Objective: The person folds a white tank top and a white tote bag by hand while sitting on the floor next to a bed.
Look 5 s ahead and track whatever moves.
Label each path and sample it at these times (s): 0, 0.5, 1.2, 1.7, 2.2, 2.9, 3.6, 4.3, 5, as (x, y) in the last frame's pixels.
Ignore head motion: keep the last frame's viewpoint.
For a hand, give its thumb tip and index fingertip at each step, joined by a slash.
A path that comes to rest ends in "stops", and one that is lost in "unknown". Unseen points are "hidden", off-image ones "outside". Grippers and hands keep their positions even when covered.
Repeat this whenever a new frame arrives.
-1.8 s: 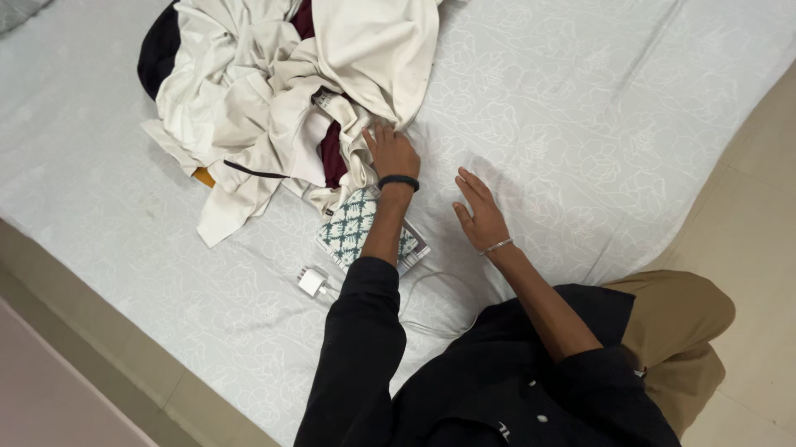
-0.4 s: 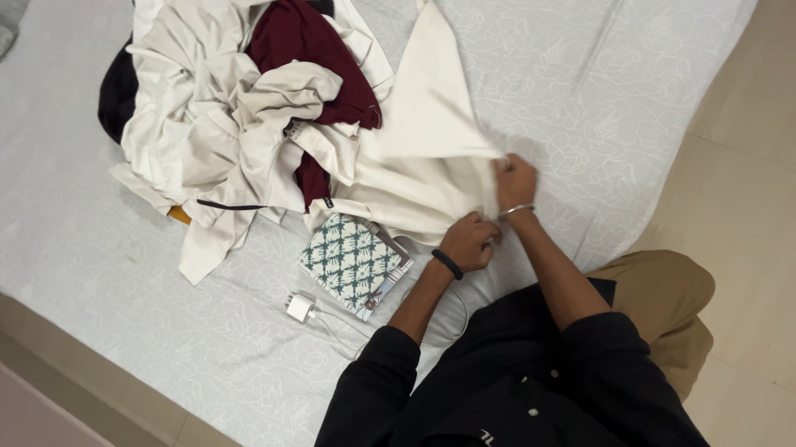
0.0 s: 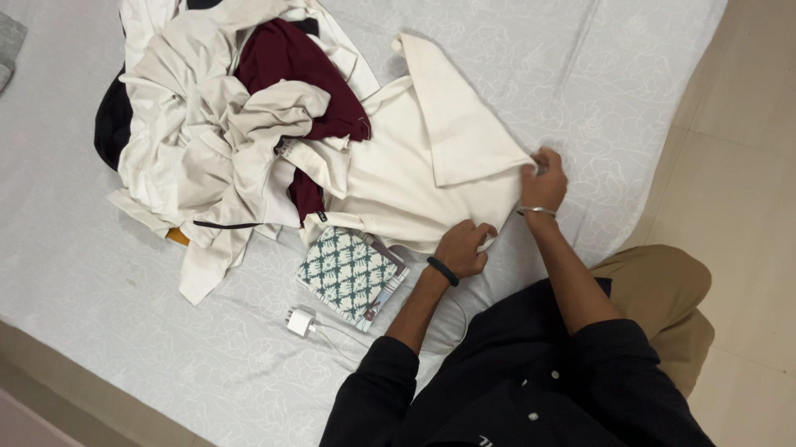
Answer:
white tank top: (425, 164) (437, 161) (466, 156) (470, 175) (503, 147) (512, 131) (506, 129) (506, 121) (510, 105)
left hand: (480, 252)/(491, 235) (475, 254)/(491, 238) (462, 200)/(459, 178) (428, 116)/(429, 103) (534, 57)/(548, 35) (427, 144)/(409, 133) (392, 120)/(368, 116) (377, 45)/(373, 42) (489, 146)/(497, 118)
right hand: (528, 161)/(540, 146) (548, 141)/(545, 143) (579, 147)/(616, 129) (567, 162)/(577, 143) (595, 187)/(603, 171) (607, 186)/(620, 173) (590, 131)/(620, 106) (675, 37)/(668, 32) (490, 149)/(500, 122)

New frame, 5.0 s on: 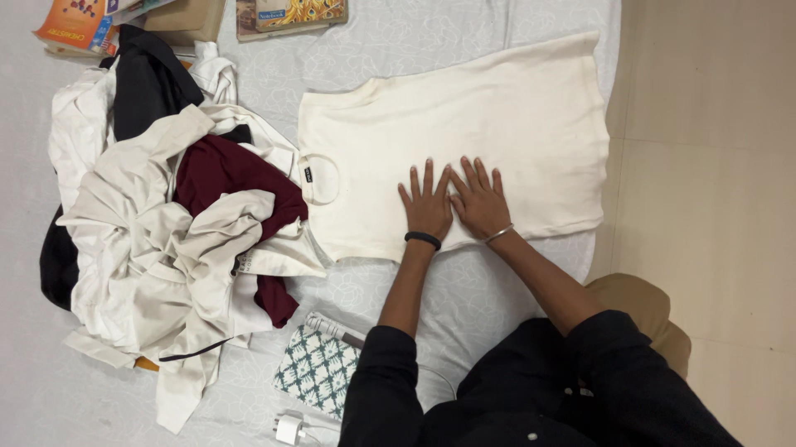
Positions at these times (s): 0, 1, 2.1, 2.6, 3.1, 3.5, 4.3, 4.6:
white tank top: (458, 151) (449, 161) (444, 161) (447, 166) stops
left hand: (448, 194)/(448, 166) (400, 228)/(375, 208) (372, 229)/(340, 215) (454, 231)/(449, 204) (442, 265)/(435, 233) (405, 257)/(408, 249) (292, 249)/(304, 236) (307, 256)/(316, 244)
right hand: (450, 198)/(452, 169) (500, 224)/(523, 191) (521, 219)/(550, 192) (461, 236)/(459, 204) (519, 246)/(515, 218) (571, 231)/(562, 219) (582, 231)/(569, 230) (584, 239)/(575, 244)

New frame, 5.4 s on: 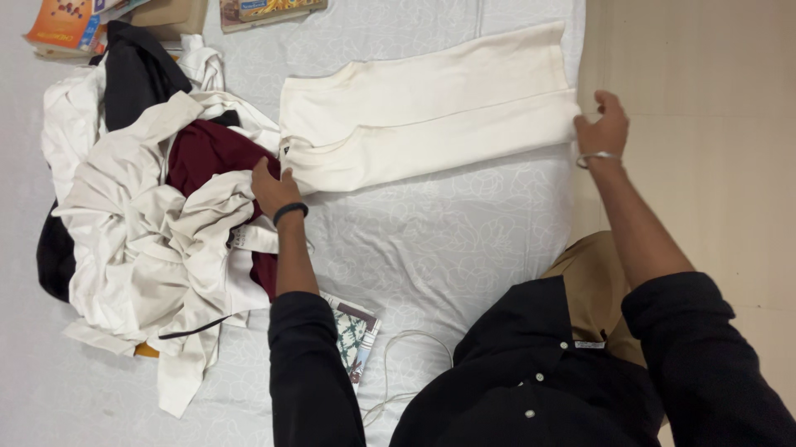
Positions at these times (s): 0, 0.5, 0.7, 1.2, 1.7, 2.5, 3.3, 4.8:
white tank top: (429, 112) (430, 110) (429, 111) (439, 127) stops
left hand: (288, 170)/(267, 160) (295, 181)/(283, 192) (292, 182)/(285, 191) (312, 217)/(296, 215) (452, 187)/(448, 163) (455, 187)/(448, 156) (454, 187)/(448, 156) (452, 184)/(436, 157)
right hand: (579, 117)/(597, 95) (567, 134)/(573, 144) (564, 132)/(570, 141) (588, 140)/(595, 138) (477, 167)/(477, 146) (471, 163)/(488, 124) (488, 141)/(542, 103) (464, 199)/(456, 178)

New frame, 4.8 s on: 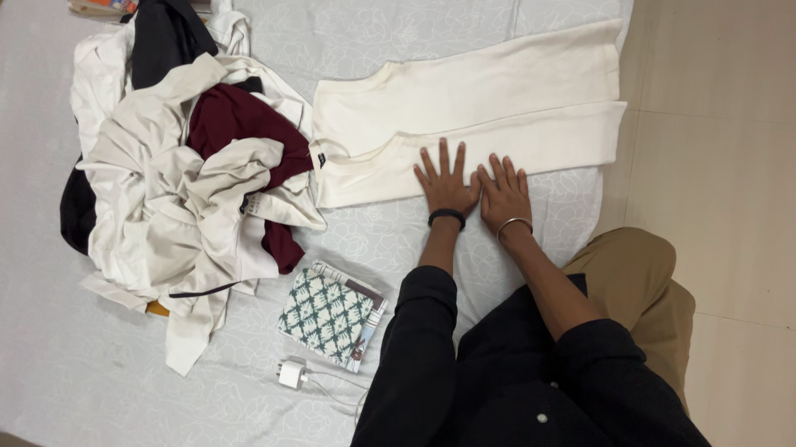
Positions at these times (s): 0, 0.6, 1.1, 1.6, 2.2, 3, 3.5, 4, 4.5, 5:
left hand: (476, 174)/(462, 144) (442, 172)/(431, 145) (372, 177)/(356, 155) (366, 179)/(343, 156) (366, 181)/(343, 160) (346, 188)/(315, 181) (324, 195)/(315, 195) (307, 145)/(309, 138) (331, 135)/(308, 131) (336, 154)/(319, 158)
right hand: (486, 191)/(480, 168) (488, 196)/(483, 174) (488, 192)/(484, 170) (488, 192)/(485, 169) (495, 189)/(509, 158) (604, 152)/(626, 156) (644, 150)/(655, 148) (680, 102)/(685, 105) (628, 105)/(634, 114) (629, 104)/(654, 99)

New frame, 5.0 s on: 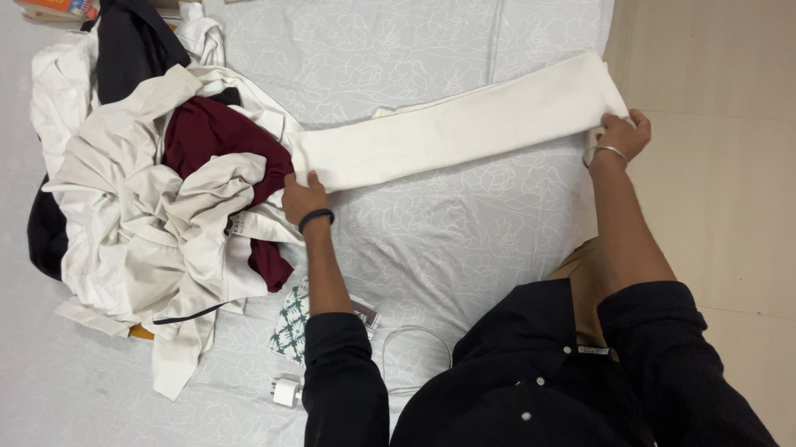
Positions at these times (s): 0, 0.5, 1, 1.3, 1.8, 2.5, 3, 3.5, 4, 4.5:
white tank top: (458, 128) (455, 129) (461, 141) (465, 145) (457, 149) (467, 132) (506, 135) (493, 144) (484, 144) (492, 144)
left hand: (314, 175)/(297, 179) (448, 162)/(446, 135) (423, 164)/(409, 133) (390, 161)/(375, 131) (344, 163)/(315, 146) (335, 175)/(302, 170) (383, 245)/(349, 235) (376, 238)/(338, 240) (407, 238)/(399, 217) (409, 246)/(391, 222)
right hand: (605, 114)/(629, 108) (456, 159)/(452, 131) (472, 150)/(479, 112) (485, 143)/(496, 104) (520, 125)/(554, 88) (586, 108)/(606, 113) (624, 41)/(652, 9) (419, 208)/(428, 176) (401, 242)/(392, 212) (406, 240)/(395, 214)

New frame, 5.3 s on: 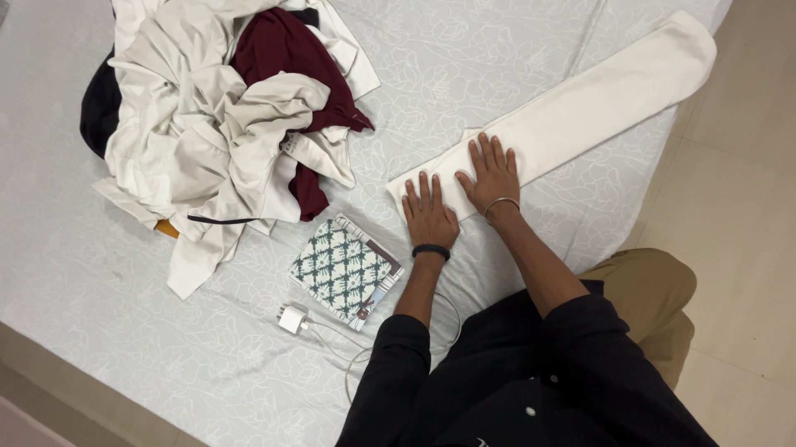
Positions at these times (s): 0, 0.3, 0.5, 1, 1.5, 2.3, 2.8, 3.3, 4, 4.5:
left hand: (445, 208)/(434, 176) (446, 208)/(435, 175) (446, 206)/(435, 174) (434, 208)/(387, 204) (426, 206)/(420, 193) (437, 189)/(420, 165) (495, 168)/(492, 146) (493, 180)/(491, 151) (498, 169)/(493, 135) (504, 176)/(491, 139)
right hand: (458, 176)/(473, 143) (464, 186)/(472, 155) (464, 193)/(467, 163) (471, 196)/(472, 170) (463, 204)/(471, 174) (464, 214)/(456, 191) (490, 192)/(483, 194) (506, 183)/(494, 192) (502, 175)/(505, 200) (470, 164)/(481, 133)

